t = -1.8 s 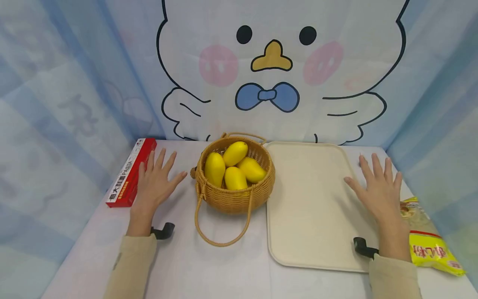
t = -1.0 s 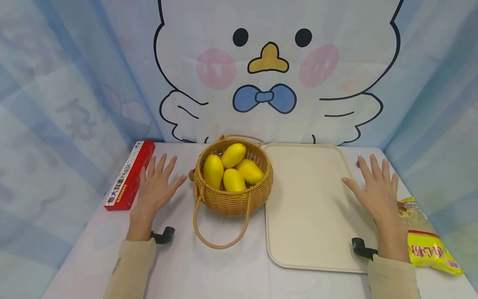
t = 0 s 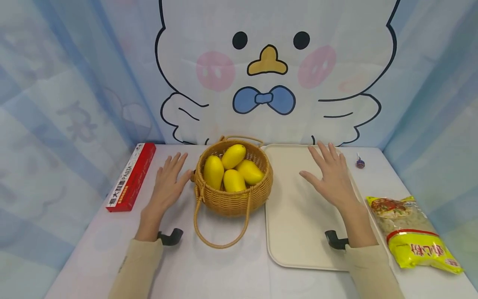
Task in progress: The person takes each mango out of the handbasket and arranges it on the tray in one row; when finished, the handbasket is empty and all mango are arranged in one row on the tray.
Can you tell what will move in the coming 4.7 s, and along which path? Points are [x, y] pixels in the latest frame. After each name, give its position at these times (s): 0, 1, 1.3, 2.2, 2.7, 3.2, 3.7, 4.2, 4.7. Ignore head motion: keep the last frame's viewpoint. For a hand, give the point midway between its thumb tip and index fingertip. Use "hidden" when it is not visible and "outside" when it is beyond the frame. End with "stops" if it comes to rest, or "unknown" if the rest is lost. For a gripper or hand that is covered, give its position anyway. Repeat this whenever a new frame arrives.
yellow mango: [234, 156] [234, 156] [234, 156] [229, 160] [230, 159] [232, 157] [234, 154] [247, 146] [269, 141]
left hand: [192, 162] [203, 158] stops
right hand: [305, 159] [247, 153] [239, 158] [227, 160] [230, 158] [232, 158] [237, 156] [253, 149] [272, 145]

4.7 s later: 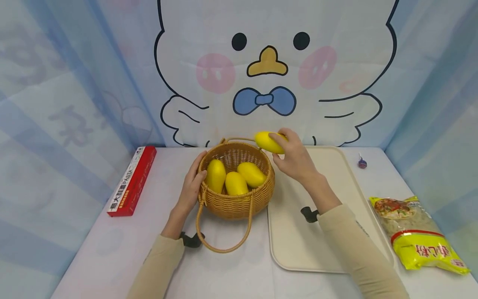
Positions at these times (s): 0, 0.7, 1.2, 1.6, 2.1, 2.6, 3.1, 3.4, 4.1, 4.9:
yellow mango: [270, 142] [283, 154] [279, 157] stops
right hand: [273, 146] [284, 154] [278, 158] [275, 159] [274, 158] [276, 149] [265, 144] [250, 150] [235, 166] [239, 170]

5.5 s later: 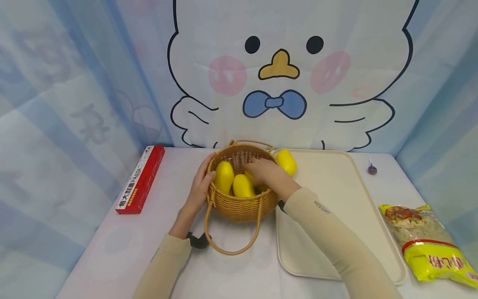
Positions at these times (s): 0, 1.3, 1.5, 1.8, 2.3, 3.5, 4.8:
yellow mango: [258, 178] [248, 168] [246, 166] [244, 162] [256, 149] [295, 149] [305, 162]
right hand: [249, 173] [243, 165] [242, 165] [241, 161] [254, 148] [294, 146] [309, 154]

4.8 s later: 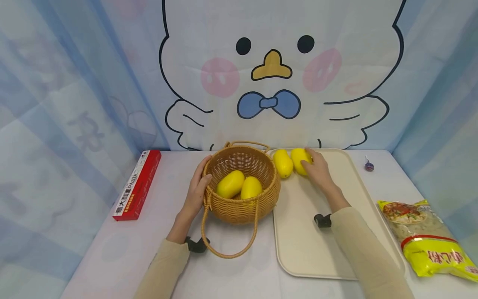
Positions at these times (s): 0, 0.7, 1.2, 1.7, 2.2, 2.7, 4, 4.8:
right hand: [305, 154] [306, 156] [307, 155] [306, 150] [290, 144] [265, 150] [244, 185] [239, 188]

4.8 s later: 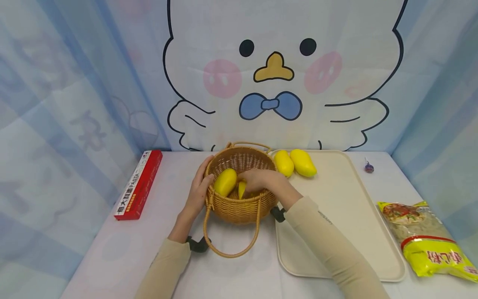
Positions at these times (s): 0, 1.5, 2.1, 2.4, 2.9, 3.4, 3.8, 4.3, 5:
yellow mango: [246, 189] [241, 183] [238, 171] [241, 165] [260, 155] [277, 150] [288, 149] [309, 146] [327, 153]
right hand: [241, 188] [237, 178] [236, 164] [242, 158] [266, 151] [284, 147] [295, 147] [316, 144] [334, 150]

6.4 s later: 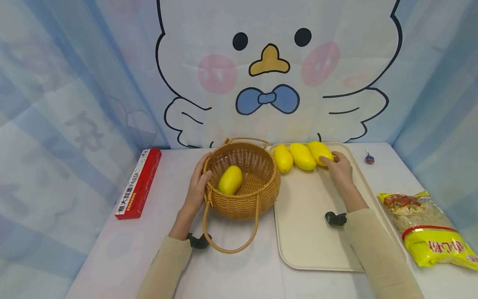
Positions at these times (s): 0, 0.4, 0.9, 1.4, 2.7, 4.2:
right hand: [328, 153] [330, 153] [331, 151] [320, 139] [239, 161] [231, 183]

